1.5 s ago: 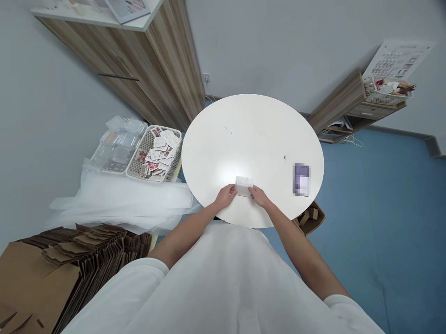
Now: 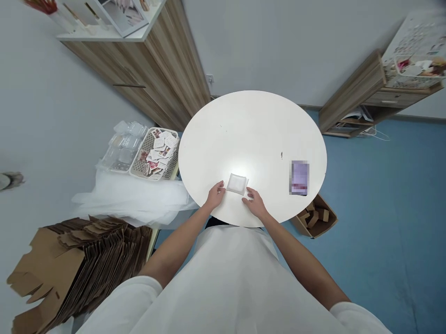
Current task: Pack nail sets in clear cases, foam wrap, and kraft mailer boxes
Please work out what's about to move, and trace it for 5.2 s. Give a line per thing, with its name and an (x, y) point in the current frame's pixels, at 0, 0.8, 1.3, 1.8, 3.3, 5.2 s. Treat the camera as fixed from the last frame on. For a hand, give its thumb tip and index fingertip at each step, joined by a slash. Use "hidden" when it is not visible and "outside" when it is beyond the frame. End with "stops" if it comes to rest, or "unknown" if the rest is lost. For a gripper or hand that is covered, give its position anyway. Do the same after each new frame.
clear nail case in white foam wrap: (238, 184) (197, 164) (188, 155) stops
kraft cardboard mailer box: (46, 274) (46, 274) (46, 274) (46, 274) (80, 250) (97, 238)
left hand: (224, 190)/(223, 182) (192, 175)/(193, 166) (184, 166)/(184, 157) (184, 166)/(183, 157) (46, 302)/(35, 295) (5, 329)/(9, 313)
right hand: (244, 199)/(247, 188) (198, 173)/(204, 164) (187, 163)/(194, 155) (189, 164)/(195, 154) (61, 267)/(37, 261) (27, 255)/(59, 225)

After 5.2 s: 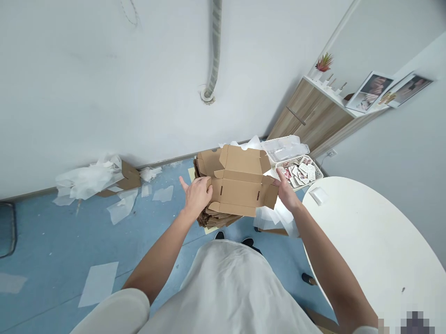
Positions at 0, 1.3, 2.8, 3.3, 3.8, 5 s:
kraft cardboard mailer box: (240, 181) (368, 256) (353, 258) (355, 258) (346, 252) (344, 251)
left hand: (211, 186)/(212, 179) (334, 254)/(334, 259) (327, 256)/(349, 253) (329, 260)/(352, 249) (320, 237)/(318, 228) (322, 239)/(321, 237)
right hand: (284, 178)/(277, 170) (408, 277)/(397, 276) (381, 280)/(370, 275) (342, 280)/(361, 263) (336, 274)/(356, 259) (334, 275)/(351, 256)

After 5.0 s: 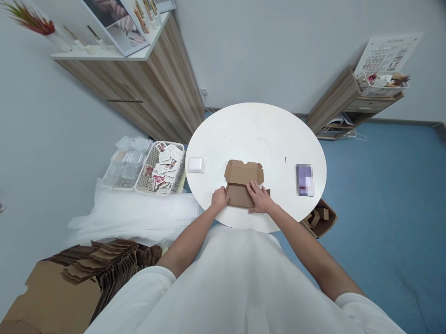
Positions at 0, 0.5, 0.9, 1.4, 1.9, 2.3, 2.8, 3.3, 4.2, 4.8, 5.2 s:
kraft cardboard mailer box: (243, 185) (244, 183) (245, 183) (247, 184) (249, 185) (250, 186) (251, 186) (252, 186) (258, 180) stops
left hand: (226, 196)/(226, 194) (238, 211)/(230, 182) (238, 209)/(232, 181) (240, 210)/(234, 182) (243, 213)/(237, 185) (244, 213)/(239, 187) (246, 212)/(240, 185) (238, 202)/(234, 194) (239, 199)/(233, 190) (192, 171)/(186, 165) (194, 170)/(192, 164)
right hand: (249, 213)/(246, 185) (254, 209)/(249, 182) (257, 205)/(260, 183) (277, 193)/(273, 192) (263, 196)/(265, 193) (264, 199)/(267, 197) (264, 198)/(267, 197) (268, 202)/(268, 199) (281, 196)/(287, 189) (208, 174)/(214, 170) (198, 168)/(204, 164)

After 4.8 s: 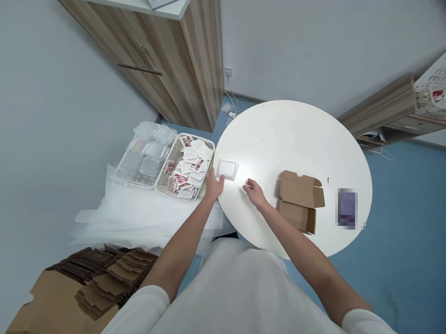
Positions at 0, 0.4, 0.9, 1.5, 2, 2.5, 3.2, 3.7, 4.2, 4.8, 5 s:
clear nail case in white foam wrap: (226, 169) (228, 169) (238, 179) (301, 216) (296, 214) (297, 215) (292, 213) stops
kraft cardboard mailer box: (298, 202) (298, 202) (298, 202) (298, 202) (298, 202) (298, 202) (297, 203) (294, 200) (297, 199) (300, 208) (299, 212)
left hand: (222, 176)/(215, 167) (224, 174)/(221, 166) (229, 179)/(228, 175) (293, 217)/(291, 214) (292, 224)/(291, 220) (289, 225)/(290, 220) (277, 221)/(279, 212) (273, 198)/(270, 198) (278, 177)/(279, 183) (278, 191)/(280, 190) (276, 194)/(279, 191)
right hand: (244, 186)/(247, 179) (231, 174)/(236, 169) (245, 181)/(247, 178) (308, 224)/(306, 218) (304, 223)/(298, 216) (301, 226)/(296, 219) (312, 228)/(303, 221) (323, 207)/(310, 205) (336, 191)/(312, 189) (340, 206)/(318, 198) (339, 207)/(316, 200)

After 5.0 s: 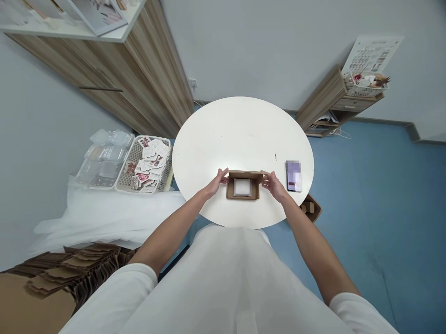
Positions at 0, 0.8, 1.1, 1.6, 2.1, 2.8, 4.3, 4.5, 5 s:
kraft cardboard mailer box: (244, 184) (243, 192) (242, 192) (242, 192) (242, 191) (243, 187) (243, 188) (243, 188) (242, 193)
left hand: (219, 170)/(228, 171) (228, 195)/(223, 188) (228, 196)/(222, 190) (227, 207)/(227, 192) (228, 204)/(228, 188) (228, 188)/(229, 178) (228, 184)/(227, 181) (228, 185)/(228, 183) (228, 194)/(228, 185)
right hand: (273, 173)/(260, 172) (257, 195)/(260, 189) (255, 196)/(258, 191) (254, 211)/(255, 197) (257, 205)/(258, 191) (261, 183)/(264, 193) (262, 187)/(259, 184) (261, 187)/(257, 186) (258, 196)/(257, 188)

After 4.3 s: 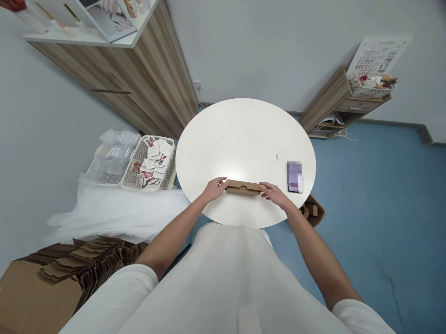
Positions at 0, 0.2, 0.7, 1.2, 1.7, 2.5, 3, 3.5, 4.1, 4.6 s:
kraft cardboard mailer box: (243, 187) (243, 187) (242, 192) (238, 199) (239, 198) (335, 225) (354, 207) hidden hidden hidden
left hand: (228, 183)/(228, 180) (228, 184)/(229, 182) (228, 193)/(229, 184) (226, 202)/(224, 192) (231, 201)/(226, 188) unknown
right hand: (262, 186)/(259, 183) (261, 186)/(257, 186) (257, 195)/(257, 187) (249, 206)/(257, 198) (249, 206)/(255, 198) (344, 234)/(351, 228) (347, 239)/(353, 233) (292, 208)/(288, 203) (214, 213)/(212, 209) (197, 192)/(196, 190)

